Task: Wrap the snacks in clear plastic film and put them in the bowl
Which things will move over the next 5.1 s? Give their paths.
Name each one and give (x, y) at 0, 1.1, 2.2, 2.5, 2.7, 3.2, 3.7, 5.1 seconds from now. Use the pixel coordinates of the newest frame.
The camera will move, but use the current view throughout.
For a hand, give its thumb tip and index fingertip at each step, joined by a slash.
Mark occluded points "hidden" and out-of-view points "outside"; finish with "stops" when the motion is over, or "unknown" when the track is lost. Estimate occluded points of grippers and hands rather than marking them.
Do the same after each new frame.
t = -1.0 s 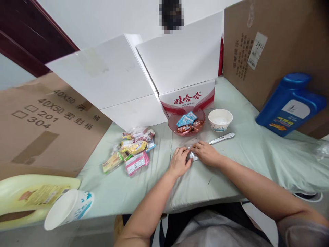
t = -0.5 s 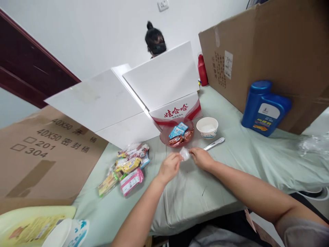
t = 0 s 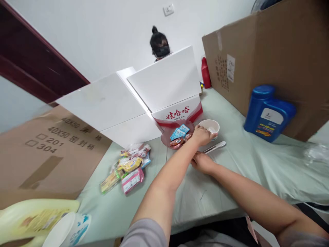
yellow snack packet: (132, 165) (170, 160) (183, 161) (181, 161) (183, 162) (185, 167) (186, 164) (184, 133)
clear plastic film sheet: (132, 164) (169, 160) (179, 161) (180, 162) (186, 164) (182, 181) (192, 182) (183, 186)
left hand: (216, 134)/(208, 136) (169, 168)/(170, 160) (161, 161)/(159, 160) (173, 166)/(171, 157) (173, 169)/(177, 169) (174, 203)/(178, 204) (187, 179)/(191, 169) (172, 173)/(167, 161)
right hand: (192, 161)/(189, 159) (201, 152)/(198, 151) (190, 158)/(190, 158) (191, 160)/(194, 162) (191, 157)/(192, 155) (200, 181)/(200, 182) (189, 161)/(182, 154) (190, 173)/(185, 158)

